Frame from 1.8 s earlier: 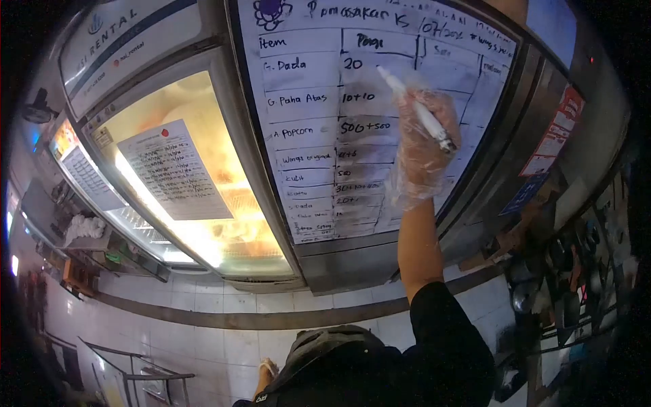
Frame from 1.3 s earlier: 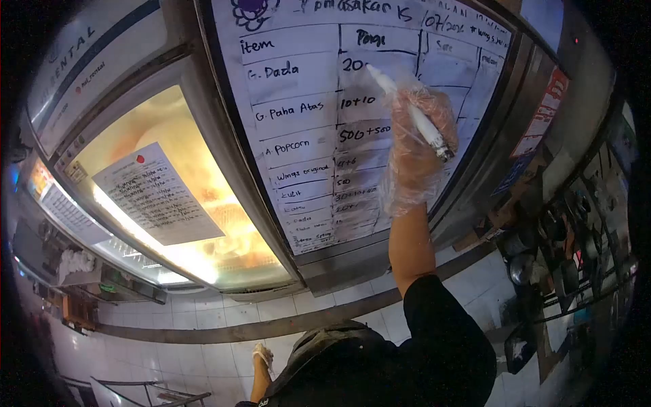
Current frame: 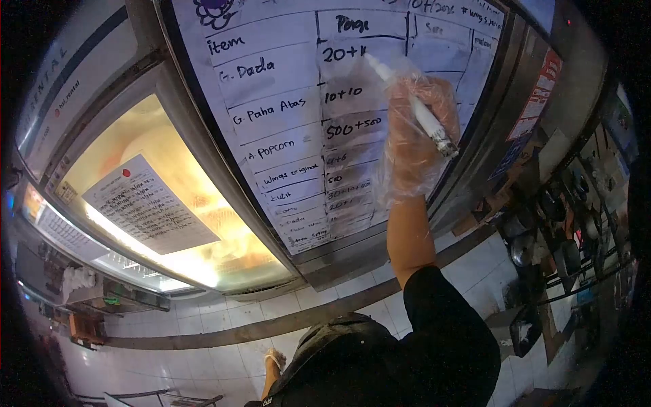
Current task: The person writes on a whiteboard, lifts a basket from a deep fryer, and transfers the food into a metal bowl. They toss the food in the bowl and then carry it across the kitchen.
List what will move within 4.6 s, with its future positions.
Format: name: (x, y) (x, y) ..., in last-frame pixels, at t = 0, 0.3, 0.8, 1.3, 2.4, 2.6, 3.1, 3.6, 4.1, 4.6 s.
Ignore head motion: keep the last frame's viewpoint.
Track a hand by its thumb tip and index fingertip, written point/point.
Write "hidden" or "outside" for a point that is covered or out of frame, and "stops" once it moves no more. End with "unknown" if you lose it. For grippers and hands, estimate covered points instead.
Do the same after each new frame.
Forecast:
white marker pen: (411, 105) (423, 113) (353, 250) (370, 265) outside outside hidden hidden outside hidden
black marker cap: hidden hidden (282, 298) (321, 306) outside outside hidden hidden hidden hidden
left hand: (277, 347)/(280, 350) (272, 345)/(278, 350) (292, 300)/(293, 297) (331, 309)/(329, 300) outside outside unknown
right hand: (377, 101)/(383, 95) (377, 121)/(382, 116) (355, 252)/(359, 242) (378, 261)/(378, 251) outside outside unknown

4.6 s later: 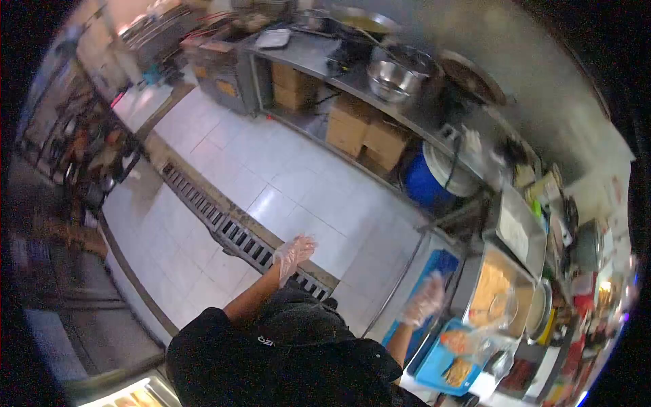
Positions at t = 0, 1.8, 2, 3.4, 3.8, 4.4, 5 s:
left hand: (304, 238)/(315, 240) (261, 181)/(261, 192) (289, 210)/(287, 217) (331, 294)/(325, 297) (315, 290)/(307, 297) (217, 235)/(221, 239) (194, 142)/(199, 146)
right hand: (432, 286)/(440, 279) (252, 319)/(253, 322) (304, 367)/(310, 371) outside (437, 405)/(436, 399) (319, 249)/(326, 245) (296, 170)/(298, 171)

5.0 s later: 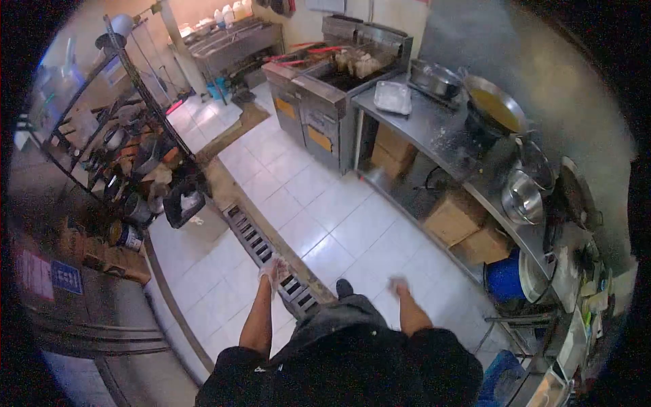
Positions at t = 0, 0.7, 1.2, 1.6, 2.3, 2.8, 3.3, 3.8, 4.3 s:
red-handled fryer basket of chicken strips: (344, 58) (344, 58) (344, 58) (349, 55) (351, 51) (350, 68) (353, 75) stops
red-handled fryer basket of chicken strips: (366, 64) (366, 64) (367, 62) (371, 62) (369, 61) (370, 75) (373, 83) stops
left hand: (279, 258)/(285, 263) (239, 143)/(247, 146) (288, 44)/(297, 50) (317, 42)/(321, 46) (311, 43)/(314, 48) (317, 59)/(321, 62) (324, 71)/(323, 72) (322, 74)/(322, 78) (315, 75)/(315, 80)
right hand: (389, 282)/(391, 282) (321, 83)/(318, 86) (331, 44)/(329, 47) (337, 43)/(335, 46) (325, 46)/(326, 48) (331, 60)/(331, 64) (334, 71)/(332, 75) (334, 77)/(332, 80) (330, 84)/(329, 87)

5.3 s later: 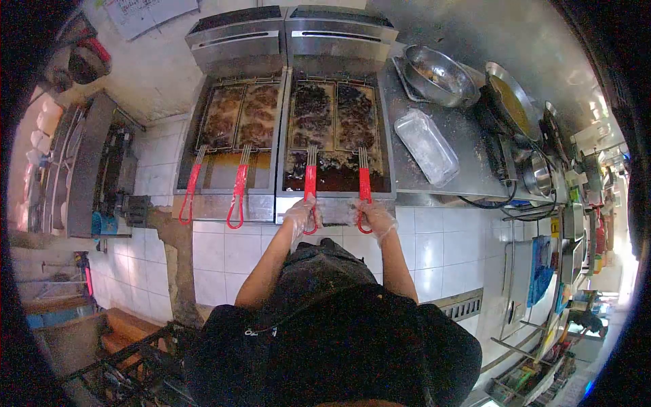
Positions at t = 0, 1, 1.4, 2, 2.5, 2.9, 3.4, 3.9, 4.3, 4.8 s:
left hand: (315, 193)/(319, 208) (317, 194)/(321, 206) (317, 194)/(321, 204) (318, 194)/(322, 205) (319, 194)/(323, 206) (318, 192)/(320, 204) (318, 193)/(319, 204) (322, 187)/(319, 197) (329, 193)/(326, 198) (264, 210)/(266, 204)
right hand: (361, 202)/(361, 206) (360, 203)/(361, 207) (361, 202)/(362, 206) (360, 197)/(361, 201) (363, 184)/(355, 182) (369, 189)/(364, 191) (363, 183)/(360, 188) (360, 187)/(363, 193) (370, 199)/(370, 207) (425, 197)/(421, 197)

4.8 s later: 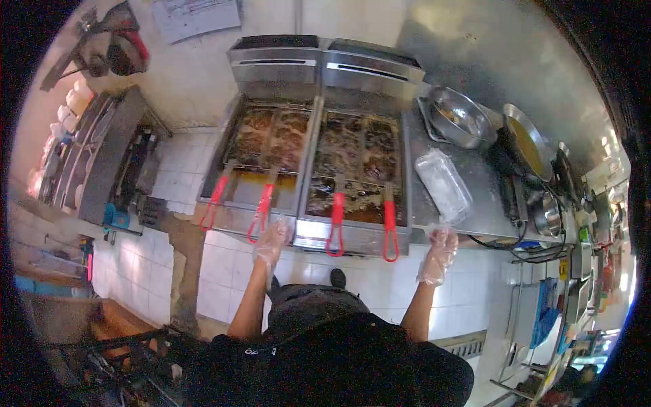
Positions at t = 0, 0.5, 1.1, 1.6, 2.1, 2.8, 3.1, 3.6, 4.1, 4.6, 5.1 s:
red-handled fryer basket of chicken chunks: (251, 137) (251, 137) (251, 137) (246, 137) (246, 134) (249, 135) (247, 135) (245, 132) (241, 132) stops
red-handled fryer basket of chicken chunks: (288, 141) (288, 141) (288, 141) (286, 141) (290, 138) (290, 139) (293, 136) (285, 135) (280, 134) (276, 132) (275, 134)
left hand: (287, 228)/(288, 224) (172, 237)/(177, 219) (191, 206)/(190, 201) (216, 199)/(222, 208) (219, 194)/(219, 206) (223, 199)/(222, 206) (221, 201)/(220, 211) (217, 202)/(221, 212) (216, 204)/(215, 213) (211, 206)/(212, 212) (214, 214)/(217, 216)
right hand: (439, 230)/(436, 230) (197, 284)/(202, 278) (247, 223)/(257, 219) (254, 208)/(253, 213) (260, 203)/(257, 199) (259, 199)/(256, 200) (264, 206)/(264, 206) (252, 208)/(254, 206) (247, 206)/(248, 206) (239, 203)/(240, 207) (238, 204)/(239, 208)

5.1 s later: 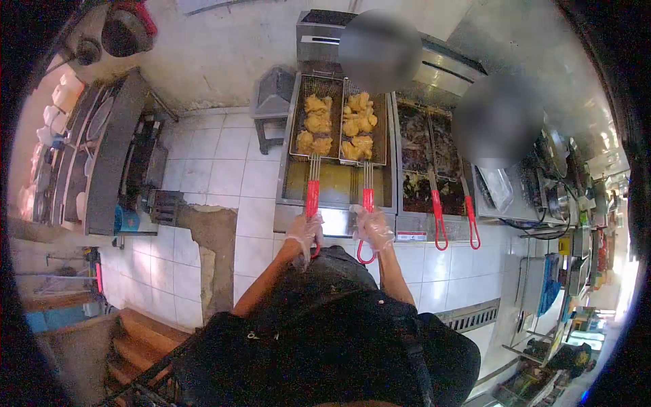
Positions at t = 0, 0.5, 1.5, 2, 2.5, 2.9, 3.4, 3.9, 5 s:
large metal bowl with fried pieces: hidden hidden (494, 108) (494, 108) (496, 113) (497, 122) (535, 234) (533, 315) (538, 355)
left hand: (321, 220)/(322, 221) (320, 208)/(319, 218) (484, 278)/(481, 256) (515, 205)/(512, 201) (511, 144)/(505, 139) (505, 169)/(496, 163) (528, 257)/(525, 255) (537, 293)/(535, 292) (542, 336)/(541, 336)
right hand: (362, 209)/(357, 212) (362, 197)/(357, 201) (454, 316)/(456, 312) (476, 305)/(475, 308) (460, 318)/(455, 320) (473, 302)/(471, 299) (500, 307)/(500, 303) (541, 344)/(538, 345) (534, 355)/(531, 357)

